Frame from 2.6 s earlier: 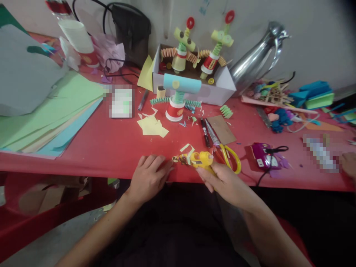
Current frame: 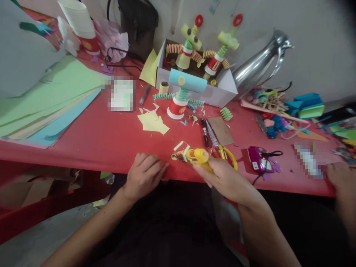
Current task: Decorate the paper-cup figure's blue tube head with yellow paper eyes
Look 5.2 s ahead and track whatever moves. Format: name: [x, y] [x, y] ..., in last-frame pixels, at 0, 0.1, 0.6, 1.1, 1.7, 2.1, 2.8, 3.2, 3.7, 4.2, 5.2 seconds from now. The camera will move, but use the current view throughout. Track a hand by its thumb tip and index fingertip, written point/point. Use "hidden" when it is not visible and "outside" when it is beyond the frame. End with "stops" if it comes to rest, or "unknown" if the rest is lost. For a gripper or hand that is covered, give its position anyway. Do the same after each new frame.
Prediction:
yellow hot glue gun: [197, 156] [198, 159] [196, 158] [197, 156] [242, 120] [232, 126] stops
small round yellow paper eye: [174, 157] [174, 157] [174, 157] [174, 157] [174, 157] [174, 157] [174, 156] [183, 146] [196, 132] [190, 84] [191, 84]
left hand: [164, 165]/[165, 166] [157, 162]/[156, 167] [152, 160]/[148, 173] [153, 159]/[149, 170] [154, 158]/[151, 165] [156, 158]/[158, 155] [160, 158]/[163, 157] [159, 158]/[162, 157] [156, 147]/[159, 145] [167, 86]/[154, 55] [174, 80]/[170, 64]
right hand: [196, 166]/[195, 171] [195, 166]/[196, 173] [195, 165]/[197, 173] [196, 164]/[201, 174] [233, 129]/[235, 128] [230, 130]/[237, 125] [176, 158]/[177, 161] [175, 159]/[177, 163] [201, 132]/[200, 134] [194, 84]/[195, 86] [195, 84]/[195, 86]

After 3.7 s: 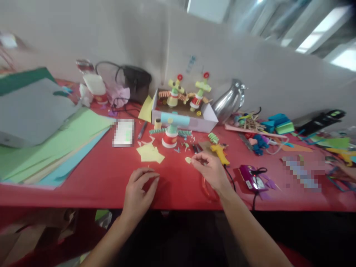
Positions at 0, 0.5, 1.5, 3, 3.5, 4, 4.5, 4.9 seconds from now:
small round yellow paper eye: [188, 159] [178, 124] [179, 123] [179, 123] [180, 131] [182, 131] [181, 127] [180, 142]
left hand: [155, 177]/[158, 174] [161, 127]/[150, 108] [166, 122]/[163, 111] [165, 121]/[161, 112] [165, 122]/[162, 113] [165, 122]/[162, 113] [162, 123]/[156, 114] [181, 141]/[179, 145]
right hand: [192, 159]/[192, 161] [181, 123]/[182, 125] [183, 122]/[182, 124] [184, 122]/[184, 121] [183, 134]/[181, 131] [184, 129]/[183, 131] [183, 126]/[183, 127] [185, 140]/[181, 141]

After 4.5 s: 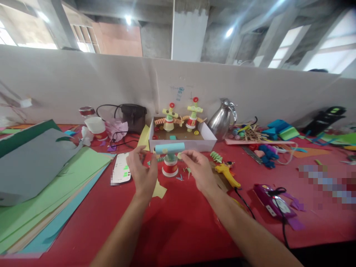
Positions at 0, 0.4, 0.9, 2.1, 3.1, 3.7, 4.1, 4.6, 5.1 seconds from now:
small round yellow paper eye: [180, 156] [180, 175] [181, 182] [179, 210] [174, 220] [172, 221] [175, 218] [178, 224] [178, 219]
left hand: [159, 155]/[153, 147] [181, 174]/[180, 178] [182, 185]/[181, 186] [180, 209]/[180, 212] [174, 218]/[175, 227] [174, 218]/[174, 222] [177, 221]/[175, 226] [177, 222]/[177, 229] [178, 222]/[178, 226]
right hand: [181, 155]/[182, 155] [185, 172]/[181, 173] [184, 185]/[182, 183] [189, 217]/[181, 211] [178, 215]/[172, 221] [173, 217]/[173, 221] [177, 217]/[176, 221] [182, 229]/[176, 221] [179, 223]/[180, 225]

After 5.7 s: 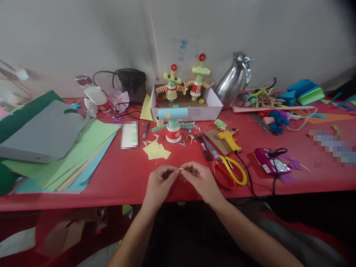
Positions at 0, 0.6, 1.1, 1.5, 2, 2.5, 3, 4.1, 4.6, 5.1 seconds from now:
yellow paper sheet with round cutout: [157, 151] [157, 151] [157, 151] [156, 152] [154, 155] [171, 161] [176, 169] [158, 169] [176, 162] [181, 172]
scissors with red and yellow handles: [217, 156] [217, 156] [217, 156] [217, 156] [217, 156] [217, 156] [217, 156] [225, 163] [211, 209] [206, 212]
left hand: [179, 171]/[179, 173] [172, 174]/[175, 178] [164, 170]/[165, 174] [153, 156]/[150, 157] [147, 161]/[146, 162] [170, 168]/[167, 170] [177, 174]/[174, 172] [159, 173]/[158, 171] [176, 165]/[174, 162] [182, 173]/[180, 175]
right hand: [181, 171]/[181, 171] [179, 175]/[179, 182] [177, 174]/[178, 182] [180, 173]/[178, 175] [179, 176]/[178, 178] [175, 167]/[176, 166] [178, 173]/[183, 163] [229, 177]/[228, 159] [236, 260]/[204, 206] [217, 237]/[195, 202]

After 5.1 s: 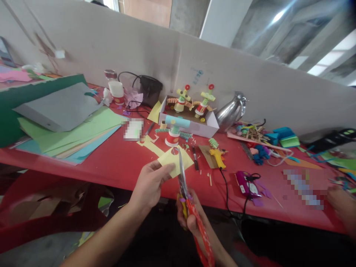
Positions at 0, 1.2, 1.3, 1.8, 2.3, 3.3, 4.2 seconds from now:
scissors with red and yellow handles: [186, 197] [186, 199] [186, 199] [187, 201] [199, 170] [200, 165] [187, 190]
right hand: [190, 216]/[178, 194] [189, 219]/[181, 203] [189, 219]/[182, 205] [191, 219]/[184, 206] [188, 179]/[192, 174] [185, 171]/[191, 168] [186, 195]/[177, 191]

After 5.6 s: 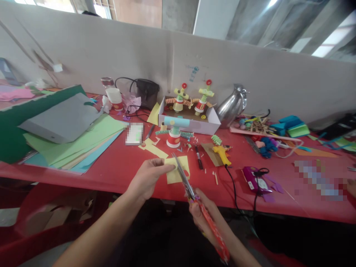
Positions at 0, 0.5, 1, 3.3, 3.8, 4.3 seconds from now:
yellow paper sheet with round cutout: [177, 170] [172, 195] [166, 228] hidden hidden hidden
scissors with red and yellow handles: [193, 195] [194, 197] [204, 188] hidden [188, 193] [192, 195]
small yellow paper cutout: hidden hidden [166, 162] [172, 161] [173, 163] [170, 168]
right hand: [192, 207]/[189, 194] [191, 209]/[188, 206] [197, 195]/[194, 191] unknown

